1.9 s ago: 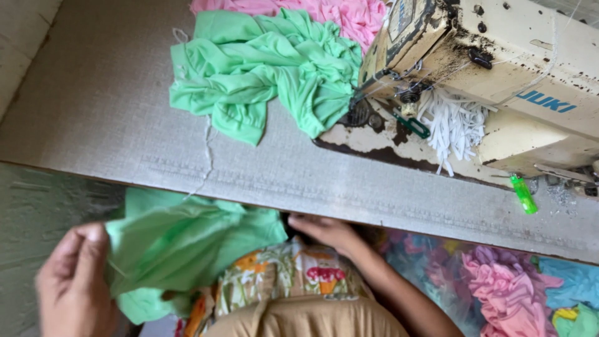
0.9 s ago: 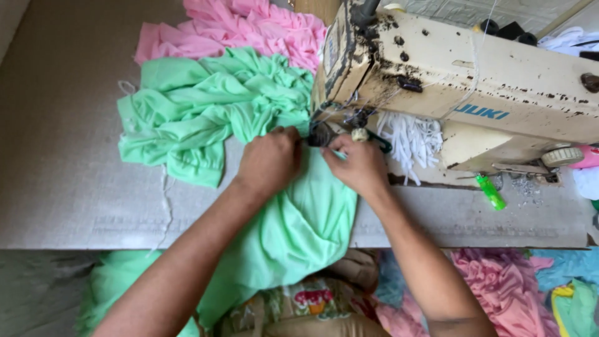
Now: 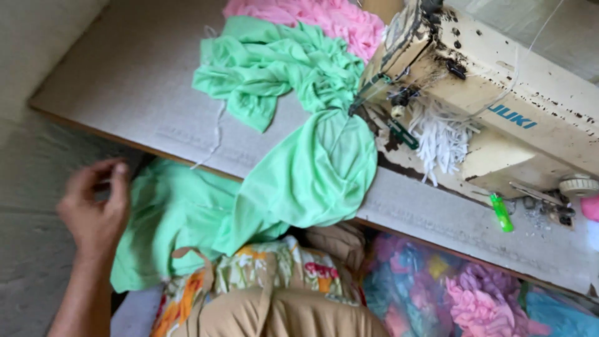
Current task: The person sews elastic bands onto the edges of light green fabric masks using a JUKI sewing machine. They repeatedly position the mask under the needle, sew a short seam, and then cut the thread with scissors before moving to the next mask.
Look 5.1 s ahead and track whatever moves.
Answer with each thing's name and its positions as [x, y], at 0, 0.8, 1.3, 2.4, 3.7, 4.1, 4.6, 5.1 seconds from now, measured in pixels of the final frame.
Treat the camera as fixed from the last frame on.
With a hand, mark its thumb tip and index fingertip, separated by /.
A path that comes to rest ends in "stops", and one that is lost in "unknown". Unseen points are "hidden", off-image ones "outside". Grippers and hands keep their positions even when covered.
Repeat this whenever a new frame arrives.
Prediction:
light green fabric piece: [304, 178] [304, 178] [304, 178] [304, 178] [304, 178] [304, 178] [304, 178] [309, 196]
white elastic band loop: hidden hidden hidden [381, 183] [324, 206] [316, 213] [332, 185] [335, 186]
left hand: [131, 168]/[126, 160] [177, 197]/[168, 184] [170, 191]/[164, 178] [357, 180]/[374, 159] [297, 171]/[307, 152] [326, 177]/[332, 166] [342, 135]/[346, 132] [342, 134]/[339, 133]
right hand: [316, 238]/[312, 222] outside [419, 171]/[415, 168] [358, 185]/[356, 181] [371, 185]/[367, 181] [323, 187]/[328, 182] [346, 146]/[345, 139] [347, 148]/[349, 144]

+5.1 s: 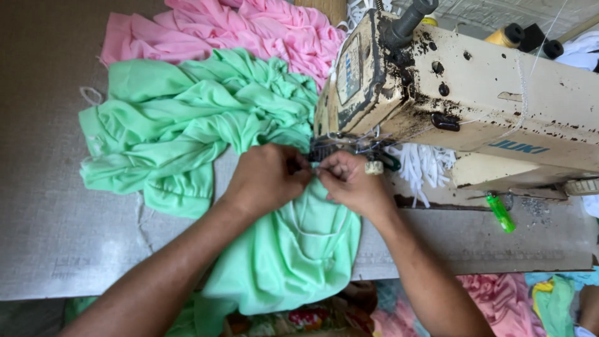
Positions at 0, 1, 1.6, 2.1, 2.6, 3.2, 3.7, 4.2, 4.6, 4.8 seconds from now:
light green fabric piece: [285, 248] [281, 245] [298, 252] [304, 256] [259, 240] [263, 239] [259, 249] [268, 249] stops
white elastic band loop: [314, 232] [309, 202] [328, 201] [344, 165] [308, 189] [303, 191] [308, 172] [302, 185] [300, 191] [300, 191]
dark green thread snips: [387, 160] [387, 160] [387, 160] [387, 160] [378, 160] [343, 160] [337, 162] [330, 165] [325, 166] [323, 166]
left hand: [309, 175]/[304, 169] [300, 157]/[301, 164] [316, 181]/[322, 156] [340, 193]/[330, 150] [311, 181]/[323, 164] [310, 187]/[324, 180] [312, 184]/[322, 162] [298, 177]/[307, 168] [291, 163]/[291, 155] [295, 167]/[295, 160]
right hand: [319, 177]/[320, 169] [335, 175]/[318, 165] [443, 181]/[446, 177] [537, 202]/[531, 197] [368, 160]/[371, 154] [344, 168]/[357, 164] [366, 170]/[370, 161] [355, 174]/[357, 159] [322, 183]/[324, 165] [319, 180]/[323, 164]

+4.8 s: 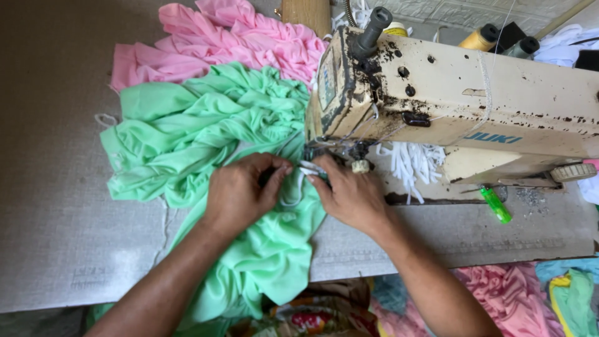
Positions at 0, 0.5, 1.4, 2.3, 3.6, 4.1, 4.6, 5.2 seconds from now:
light green fabric piece: [260, 248] [246, 217] [180, 225] [204, 228] [148, 219] [197, 213] [218, 235] [188, 233]
white elastic band loop: [294, 195] [282, 191] [289, 287] [299, 207] hidden [298, 196] [309, 206] [291, 181]
dark green thread snips: [314, 169] [399, 171] stops
left hand: [286, 172]/[286, 166] [305, 296]/[294, 281] [293, 192]/[297, 174] [302, 304]/[321, 271] [282, 173]/[289, 164] [310, 265]/[311, 244] [313, 303]/[311, 288] [312, 239]/[284, 242]
right hand: [312, 183]/[315, 168] [342, 197]/[348, 171] [289, 293]/[283, 285] [324, 264]/[331, 229] [311, 189]/[304, 186] [296, 273]/[306, 255] [326, 266]/[330, 255] [315, 270]/[309, 266]

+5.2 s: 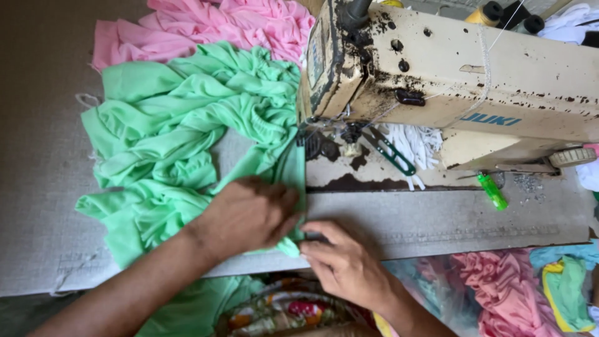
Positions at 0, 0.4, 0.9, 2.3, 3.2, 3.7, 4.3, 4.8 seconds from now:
light green fabric piece: [178, 215] [173, 195] [188, 218] [187, 206] [190, 203] [191, 208] [192, 207] [175, 180]
white elastic band loop: [284, 164] [288, 209] [273, 169] hidden [294, 193] hidden hidden hidden
left hand: [305, 223]/[276, 225] [286, 191]/[299, 181] [257, 180]/[259, 163] [285, 208]/[308, 195] [278, 303]/[267, 302] [297, 233]/[286, 229] [283, 213]/[304, 196] [278, 171]/[292, 163]
right hand: [307, 253]/[301, 250] [307, 219]/[296, 219] [298, 187]/[287, 173] [303, 260]/[298, 254] [310, 249]/[302, 231] [303, 273]/[298, 266] [296, 280]/[292, 275] [299, 209]/[297, 208]

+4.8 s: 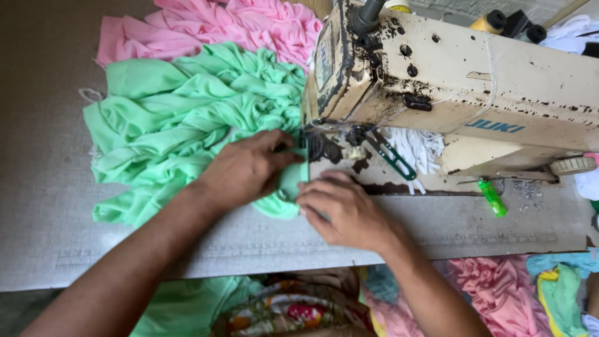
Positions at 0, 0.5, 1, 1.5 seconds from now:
light green fabric piece: [178, 178] [211, 205] [199, 200] [188, 167]
left hand: [281, 171]/[295, 163] [301, 296]/[287, 293] [285, 217]/[310, 203] [290, 174]/[295, 173]
right hand: [301, 210]/[299, 209] [309, 276]/[302, 267] [304, 283]/[298, 278] [305, 215]/[296, 211]

